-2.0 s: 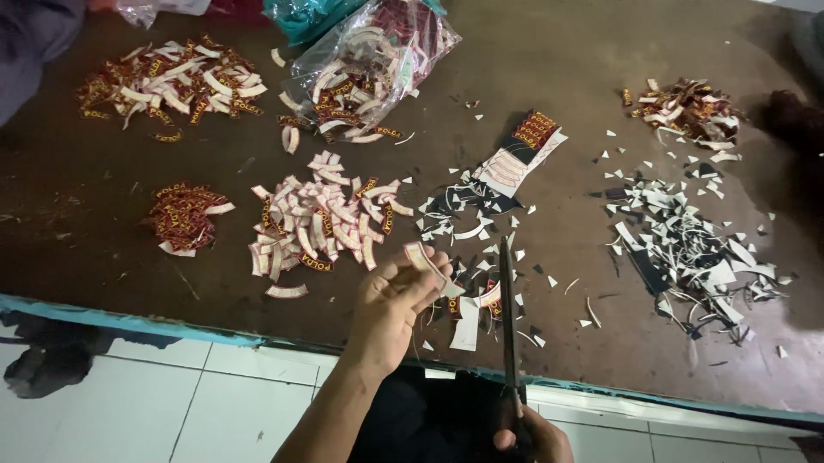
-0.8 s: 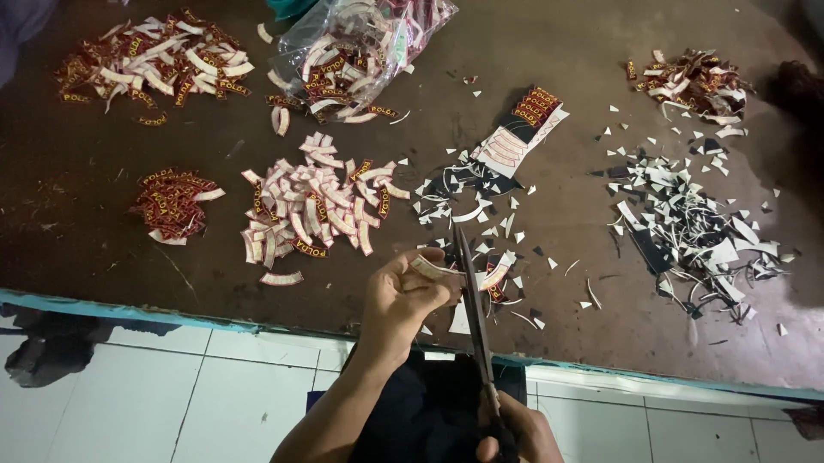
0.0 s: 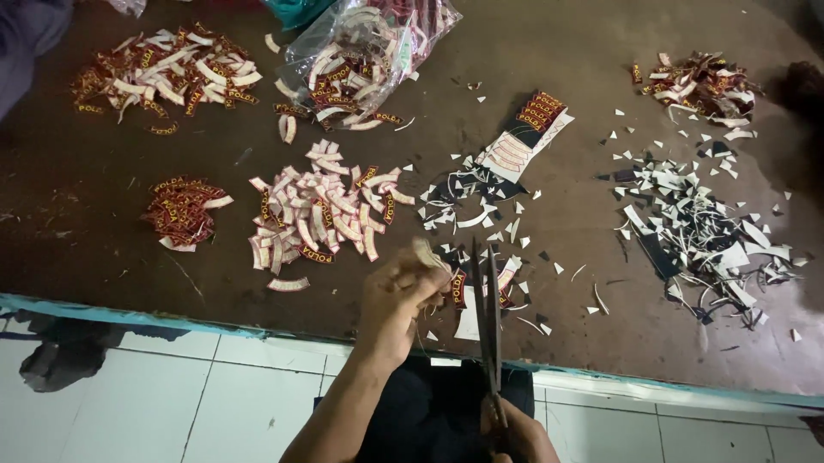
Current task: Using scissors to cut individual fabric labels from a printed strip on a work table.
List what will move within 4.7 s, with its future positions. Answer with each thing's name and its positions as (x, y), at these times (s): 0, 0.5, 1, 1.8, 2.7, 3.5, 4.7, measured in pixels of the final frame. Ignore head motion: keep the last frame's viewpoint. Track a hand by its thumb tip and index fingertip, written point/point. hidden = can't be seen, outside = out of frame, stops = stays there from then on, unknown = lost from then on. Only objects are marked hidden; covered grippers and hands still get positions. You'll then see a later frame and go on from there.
curved fabric label: (429, 258) (454, 274) (459, 272) (461, 280) (470, 286) (472, 301) (477, 319)
left hand: (441, 279)/(439, 270) (452, 296)/(451, 279) (450, 297)/(433, 280) (452, 297)/(424, 280) (460, 308)/(429, 286) (469, 319)/(466, 305) (465, 310)/(474, 312)

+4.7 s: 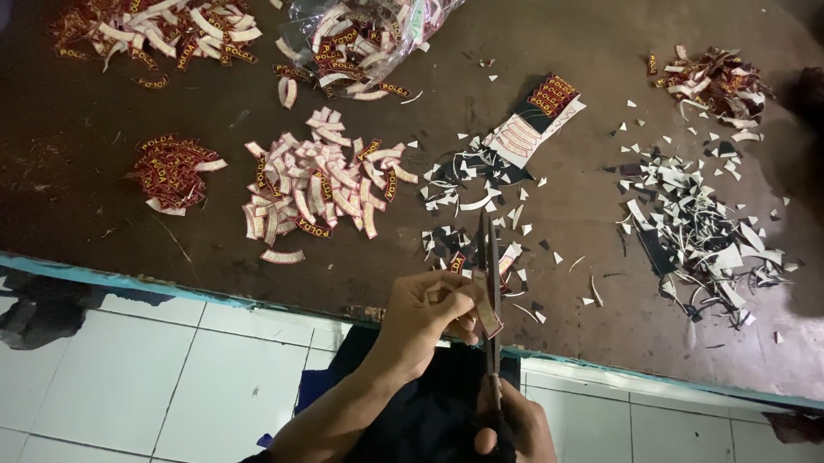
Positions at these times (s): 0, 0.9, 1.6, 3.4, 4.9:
large metal scissors: (492, 345) (497, 338) (503, 337) (528, 362) hidden
left hand: (473, 297)/(482, 299) (474, 288)/(478, 302) (471, 284)/(484, 286) outside (449, 249)/(432, 251)
right hand: (482, 426)/(488, 420) (466, 400)/(491, 398) (466, 388)/(505, 385) (506, 390)/(519, 418) unknown

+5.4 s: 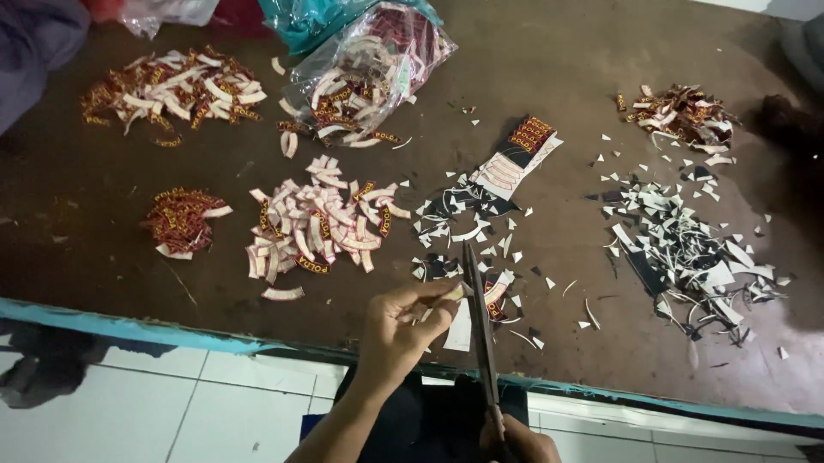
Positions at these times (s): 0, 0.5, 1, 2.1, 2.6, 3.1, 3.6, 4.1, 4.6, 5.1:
large metal scissors: (488, 370) (485, 376) (482, 371) (508, 379) (478, 379) (480, 375) (479, 375) (481, 374) (485, 387) (474, 382)
curved fabric label: (440, 297) (435, 314) (438, 310) (429, 290) (434, 298) (437, 297) (436, 298) (434, 294) (439, 282) (448, 286)
left hand: (449, 310)/(457, 292) (444, 313)/(453, 306) (450, 313)/(459, 309) (430, 295)/(423, 282) (451, 310)/(437, 276) (452, 308)/(440, 276) (453, 310)/(441, 278) (451, 307)/(440, 292) (442, 310)/(438, 280) (446, 310)/(437, 292)
right hand: (472, 436)/(479, 446) (477, 440)/(481, 451) (487, 451)/(486, 452) (488, 446)/(488, 437) (486, 455)/(480, 455) (490, 451)/(485, 461) (488, 455)/outside (469, 446)/(484, 458) (475, 449)/(471, 447) (478, 454)/(471, 453)

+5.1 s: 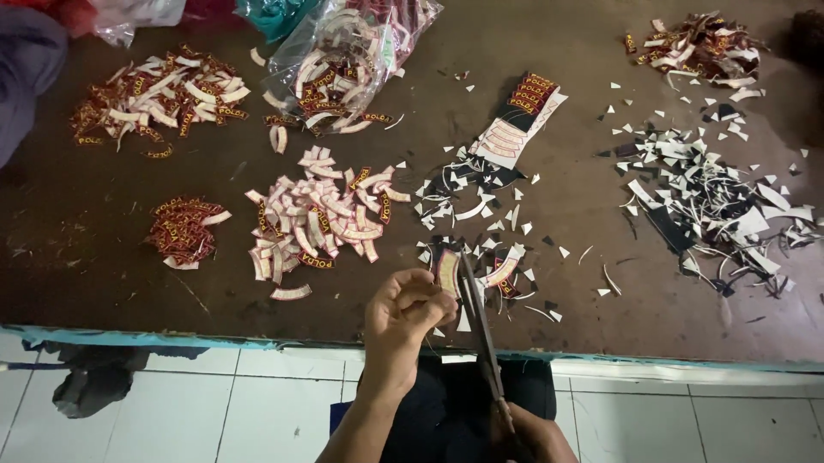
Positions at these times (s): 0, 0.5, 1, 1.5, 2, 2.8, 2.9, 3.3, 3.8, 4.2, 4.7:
curved fabric label: (447, 274) (451, 281) (455, 279) (455, 279) (461, 281) (462, 284) (461, 286) (460, 292) (463, 296) (466, 300) (468, 305)
left hand: (447, 299)/(436, 281) (449, 301)/(419, 288) (447, 306)/(422, 294) (449, 306)/(422, 294) (454, 311)/(427, 298) (465, 311)/(454, 300) (458, 305)/(456, 299) (454, 296)/(461, 290) (459, 295)/(462, 295) stops
right hand: (497, 438)/(491, 436) (498, 441)/(493, 443) (495, 433)/(497, 441) (496, 439)/(493, 439) (501, 436)/(495, 436) (487, 425)/(502, 430) stops

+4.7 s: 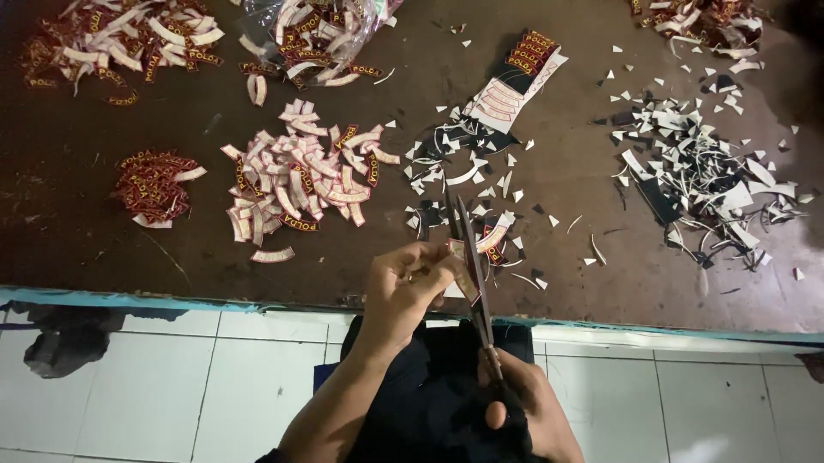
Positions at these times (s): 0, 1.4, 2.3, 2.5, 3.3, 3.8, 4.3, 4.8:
large metal scissors: (482, 320) (480, 319) (488, 317) (489, 312) (521, 312) (543, 332) (528, 330) (512, 309)
curved fabric label: (462, 271) (464, 277) (474, 283) (474, 281) hidden hidden hidden hidden
curved fabric label: (496, 234) (496, 234) (496, 234) (496, 234) (496, 234) (502, 231) (501, 217) (508, 230)
left hand: (452, 265)/(459, 266) (460, 266)/(469, 261) (465, 271)/(476, 269) (467, 268)/(474, 269) (418, 223)/(395, 189) (490, 242)/(487, 223) (498, 223)/(483, 221) (501, 249)/(503, 223)
right hand: (494, 403)/(497, 395) (478, 395)/(495, 394) (472, 391)/(494, 393) (469, 381)/(490, 387) (502, 367)/(505, 385) (521, 371)/(521, 390) (534, 392)/(502, 389) (503, 375)/(504, 386)

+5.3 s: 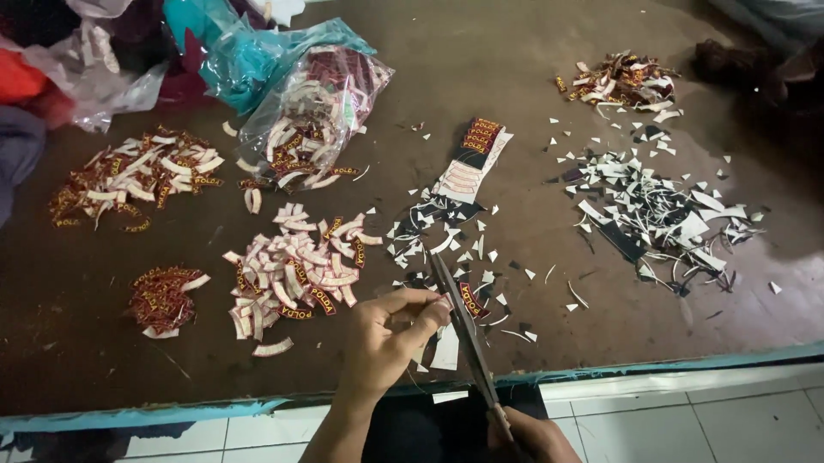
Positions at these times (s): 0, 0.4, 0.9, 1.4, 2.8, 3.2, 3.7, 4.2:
large metal scissors: (480, 373) (481, 374) (484, 376) (499, 361) (482, 379) (485, 376) (477, 384) (477, 387)
curved fabric label: (434, 309) (425, 320) (425, 319) (428, 313) (412, 299) (406, 301) (421, 289) (432, 286)
left hand: (444, 311)/(447, 304) (435, 318)/(442, 312) (436, 316)/(445, 308) (435, 311)/(445, 295) (434, 317)/(426, 301) (427, 312)/(421, 301) (422, 312)/(422, 298) (432, 315)/(429, 308)
right hand: (485, 452)/(487, 442) (491, 452)/(494, 446) (487, 444)/(493, 443) (493, 435)/(511, 447) (487, 462)/(493, 450) (487, 450)/(501, 456) (489, 462)/(484, 451) outside/(484, 454)

